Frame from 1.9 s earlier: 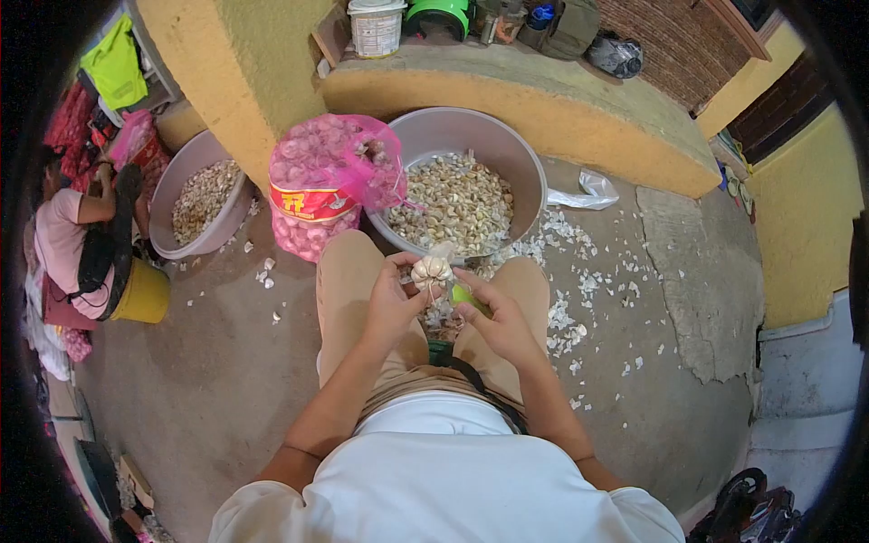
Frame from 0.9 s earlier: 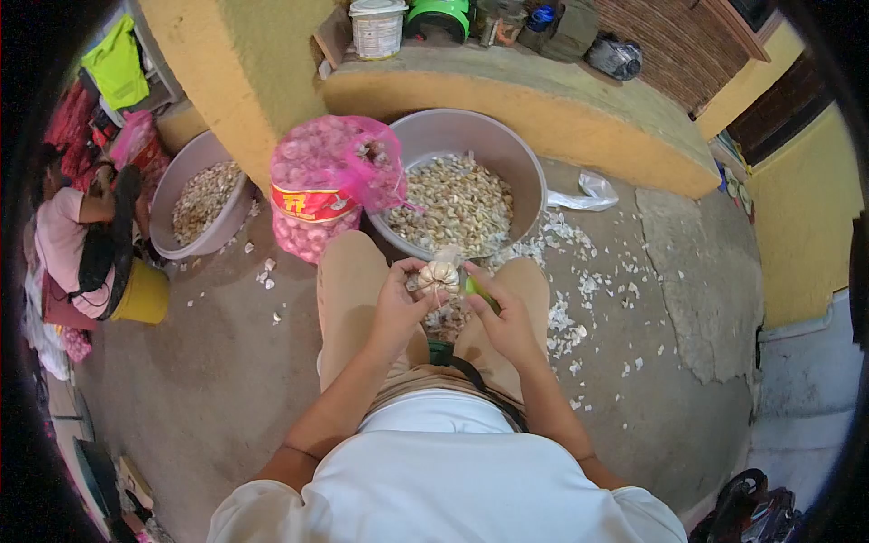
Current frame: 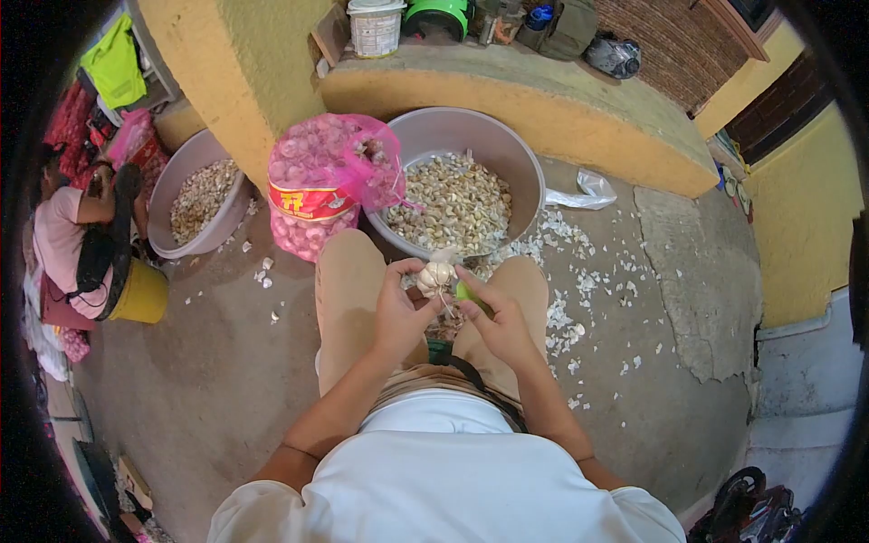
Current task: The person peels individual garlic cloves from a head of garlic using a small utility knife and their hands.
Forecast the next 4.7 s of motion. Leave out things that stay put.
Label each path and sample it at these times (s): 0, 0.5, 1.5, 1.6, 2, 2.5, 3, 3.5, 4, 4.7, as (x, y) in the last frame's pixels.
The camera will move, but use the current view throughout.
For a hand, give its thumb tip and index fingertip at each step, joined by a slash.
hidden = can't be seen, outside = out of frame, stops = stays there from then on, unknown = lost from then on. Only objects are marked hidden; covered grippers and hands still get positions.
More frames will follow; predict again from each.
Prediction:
head of garlic: (436, 278) (432, 277) (434, 280) (434, 280) (436, 282) (436, 283) (439, 287) (448, 291) (452, 302) (437, 268)
yellow-green utility knife: (462, 291) (459, 290) (466, 291) (465, 290) (469, 285) (471, 296) (472, 295) (485, 319) (487, 323) (461, 289)
left hand: (445, 296)/(421, 266) (443, 295)/(418, 265) (444, 297)/(419, 264) (444, 297)/(419, 265) (444, 299)/(419, 267) (445, 299)/(421, 269) (443, 300)/(425, 272) (436, 290)/(436, 277) (443, 302)/(445, 282) (433, 275)/(428, 266)

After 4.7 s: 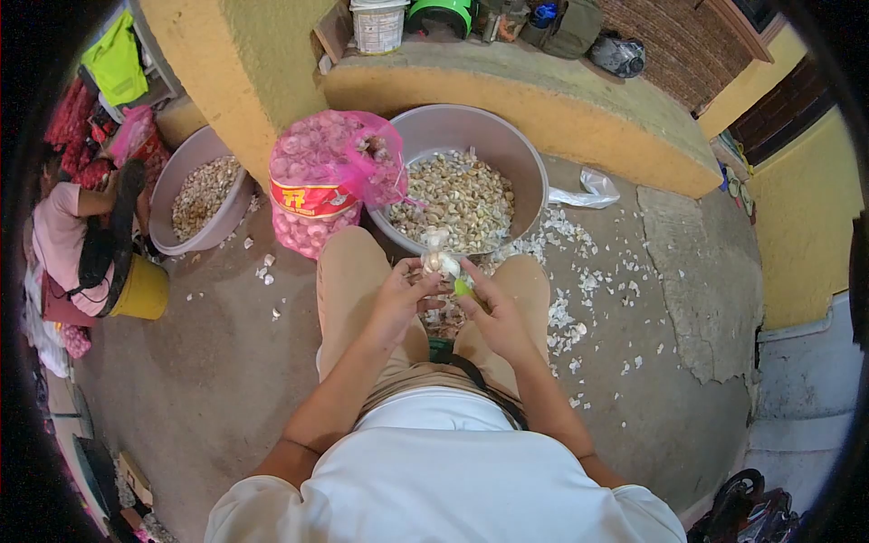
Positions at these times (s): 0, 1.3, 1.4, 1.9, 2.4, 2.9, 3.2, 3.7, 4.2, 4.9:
head of garlic: (439, 266) (435, 269) (436, 270) (436, 271) (432, 268) (434, 269) (434, 269) (435, 269) (456, 285) (457, 307)
yellow-green utility knife: (463, 288) (460, 287) (460, 287) (465, 286) (457, 285) (459, 283) (460, 288) (469, 282) (499, 283) (505, 287)
left hand: (435, 273)/(430, 264) (436, 280)/(427, 269) (435, 279)/(427, 269) (436, 280)/(430, 270) (435, 277)/(427, 268) (435, 278)/(425, 270) (438, 279)/(426, 272) (439, 280)/(428, 271) (456, 301)/(445, 277) (464, 308)/(455, 289)
right hand: (462, 298)/(467, 260) (460, 301)/(462, 266) (460, 301)/(462, 266) (462, 297)/(463, 264) (456, 300)/(459, 262) (459, 297)/(461, 263) (458, 302)/(461, 265) (464, 294)/(469, 263) (476, 281)/(472, 286) (483, 281)/(474, 290)

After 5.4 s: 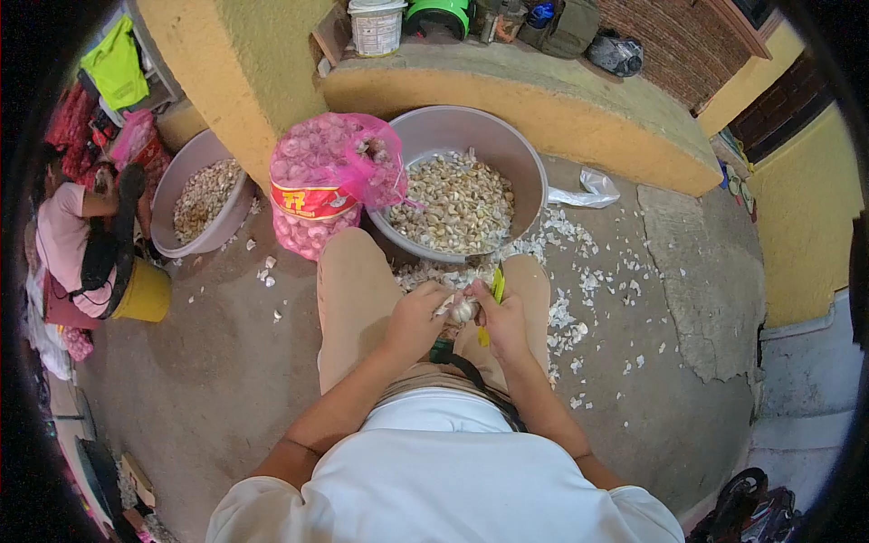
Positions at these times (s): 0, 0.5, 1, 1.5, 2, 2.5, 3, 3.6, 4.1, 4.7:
head of garlic: (460, 308) (442, 311) (438, 311) (436, 350) (433, 310) (456, 288) (457, 287) (456, 281) stops
yellow-green utility knife: (498, 286) (479, 293) (471, 290) (439, 310) (471, 305) (481, 291) (485, 289) (485, 284) stops
left hand: (450, 307)/(452, 295) (443, 292)/(438, 294) (436, 288)/(436, 292) (429, 325)/(440, 325) (422, 273)/(431, 283) (445, 286)/(447, 291) (438, 282)/(445, 282) (450, 291)/(447, 269) (453, 293)/(447, 273) (443, 282)/(436, 276)
right hand: (476, 282)/(469, 292) (451, 296)/(456, 281) (441, 299)/(450, 284) (420, 336)/(430, 326) (449, 308)/(451, 302) (455, 292)/(458, 280) (460, 292)/(463, 272) (457, 291)/(460, 273) (458, 290)/(458, 279) (462, 282)/(462, 292)

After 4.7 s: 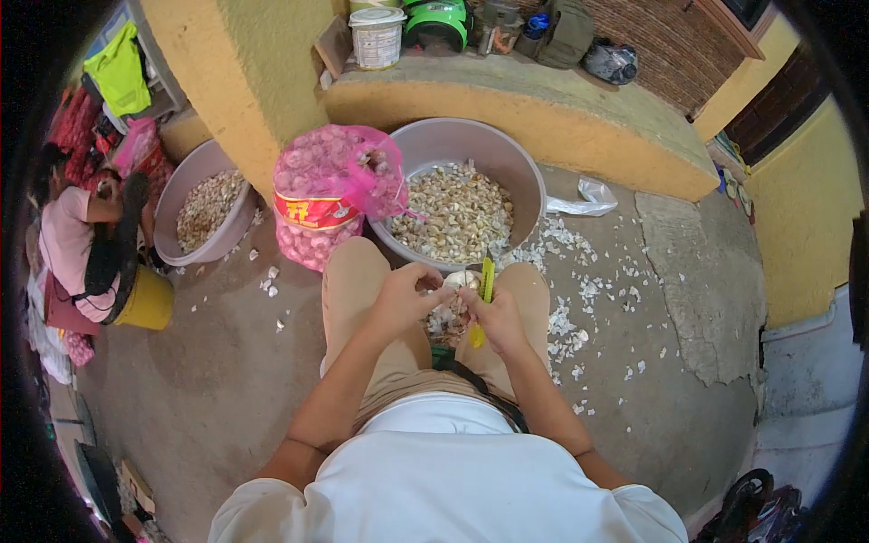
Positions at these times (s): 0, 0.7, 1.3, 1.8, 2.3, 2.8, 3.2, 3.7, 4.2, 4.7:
head of garlic: (460, 285) (466, 291) (461, 286) (454, 281) (448, 282) (448, 286) (438, 274) (442, 278) stops
yellow-green utility knife: (487, 285) (489, 288) (488, 285) (483, 287) (471, 291) (467, 289) (457, 282) (460, 285) (465, 282) (473, 281)
left hand: (444, 288)/(438, 283) (446, 290)/(446, 274) (458, 290)/(456, 286) (452, 276)/(456, 281) (451, 281)/(447, 284) (451, 288)/(450, 293) (430, 272)/(440, 277) (435, 277)/(446, 282) stops
right hand: (463, 288)/(463, 297) (466, 297)/(466, 293) (463, 294)/(464, 284) (460, 292)/(460, 286) (457, 297)/(460, 283) (455, 298)/(453, 280) (444, 288)/(446, 270) (447, 289)/(445, 276) (446, 289)/(446, 279) (452, 288)/(446, 284)

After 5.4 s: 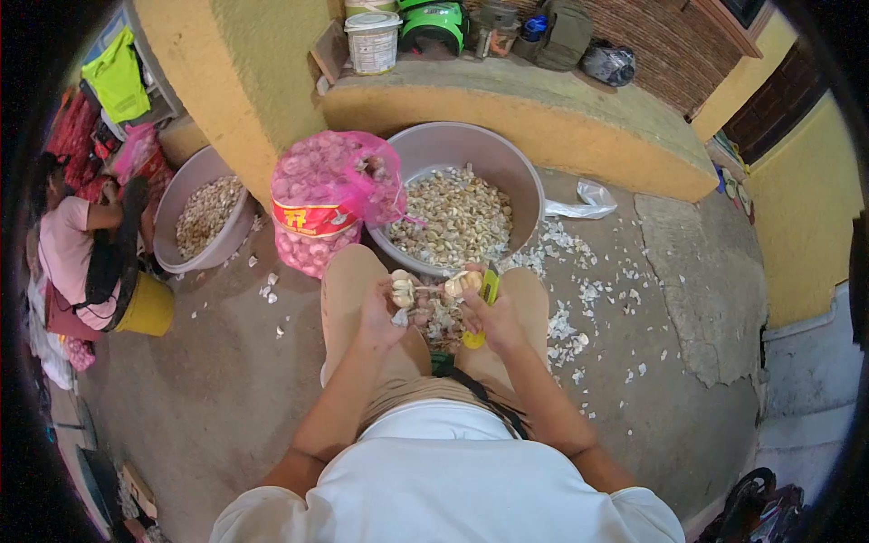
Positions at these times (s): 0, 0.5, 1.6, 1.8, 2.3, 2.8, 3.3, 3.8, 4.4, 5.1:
head of garlic: (403, 289) (442, 298) (449, 300) (446, 302) (443, 305) (429, 313) (430, 305) (420, 300) stops
yellow-green utility knife: (489, 289) (472, 300) (469, 305) (468, 304) (470, 301) (479, 292) (481, 297) (455, 298) (453, 310) (457, 312)
left hand: (389, 274)/(413, 278) (440, 291)/(448, 308) (444, 300)/(444, 305) (443, 303)/(446, 309) (444, 300)/(453, 313) (438, 303)/(444, 318) (450, 302)/(449, 300) (438, 297)/(445, 300) (440, 304)/(442, 296) (440, 308)/(442, 302)
right hand: (466, 291)/(466, 272) (443, 311)/(447, 288) (450, 306)/(451, 301) (450, 304)/(450, 303) (455, 299)/(451, 297) (460, 291)/(451, 294) (459, 292)/(456, 287) (451, 308)/(454, 281) (456, 320)/(450, 288) (461, 321)/(451, 294)

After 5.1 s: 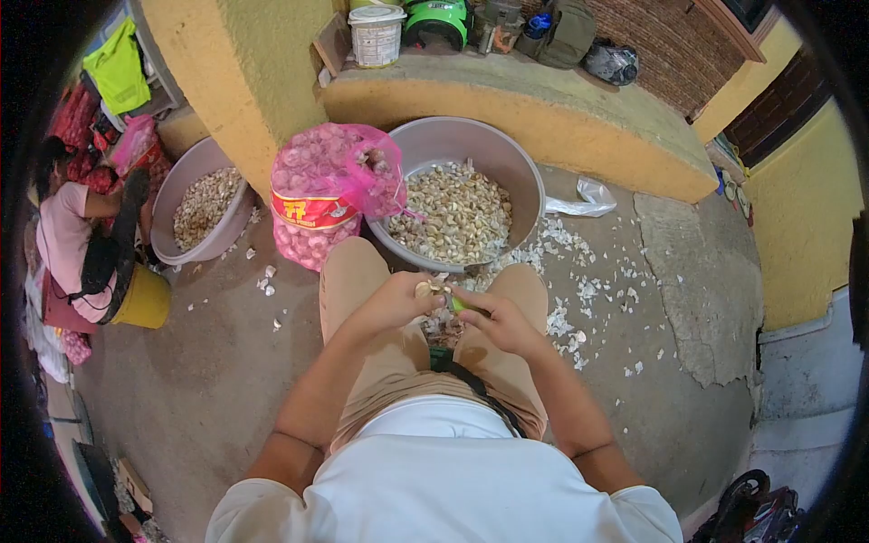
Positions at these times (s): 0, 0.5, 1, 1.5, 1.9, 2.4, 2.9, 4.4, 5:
yellow-green utility knife: (459, 305) (459, 309) (466, 302) (462, 299) (463, 300) (466, 306) (466, 307) (471, 305) (484, 302)
left hand: (441, 301)/(443, 295) (447, 307)/(444, 306) (446, 295)/(447, 302) (445, 294)/(444, 286) (446, 302)/(444, 292) (444, 298)/(444, 315) (446, 298)/(445, 308) (456, 294)/(454, 300) (451, 299)/(449, 302)

